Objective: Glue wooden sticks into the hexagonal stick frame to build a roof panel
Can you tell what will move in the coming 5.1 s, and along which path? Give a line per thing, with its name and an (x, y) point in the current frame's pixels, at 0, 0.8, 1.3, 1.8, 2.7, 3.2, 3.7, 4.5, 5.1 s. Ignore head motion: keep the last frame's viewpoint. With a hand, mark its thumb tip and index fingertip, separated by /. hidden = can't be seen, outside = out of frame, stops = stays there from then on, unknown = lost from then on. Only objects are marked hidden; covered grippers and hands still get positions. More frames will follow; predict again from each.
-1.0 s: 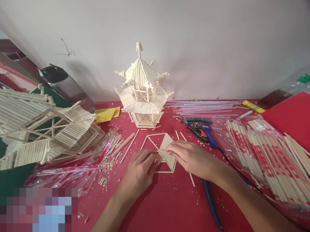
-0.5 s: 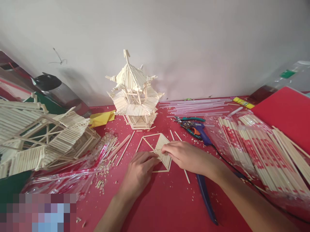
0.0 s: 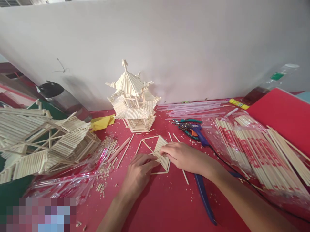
left hand: (152, 164)/(160, 164) (142, 165)/(152, 157) (148, 165)/(155, 156) (152, 165)/(154, 156) (139, 156)/(139, 147) (143, 153)/(144, 158) (147, 157)/(145, 156) (133, 158)/(135, 152) (117, 150)/(135, 151)
right hand: (168, 154)/(161, 158) (165, 157)/(160, 159) (160, 162)/(157, 158) (164, 156)/(159, 153) (167, 147)/(162, 142) (164, 144)/(162, 134) (165, 145)/(163, 135) (175, 148)/(175, 153) (175, 155)/(168, 165)

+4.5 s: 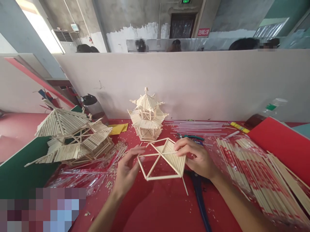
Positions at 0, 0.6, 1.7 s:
left hand: (143, 158)/(145, 154) (133, 149)/(145, 154) (147, 156)/(147, 158)
right hand: (178, 154)/(178, 157) (177, 160)/(171, 166) (169, 152)/(170, 147)

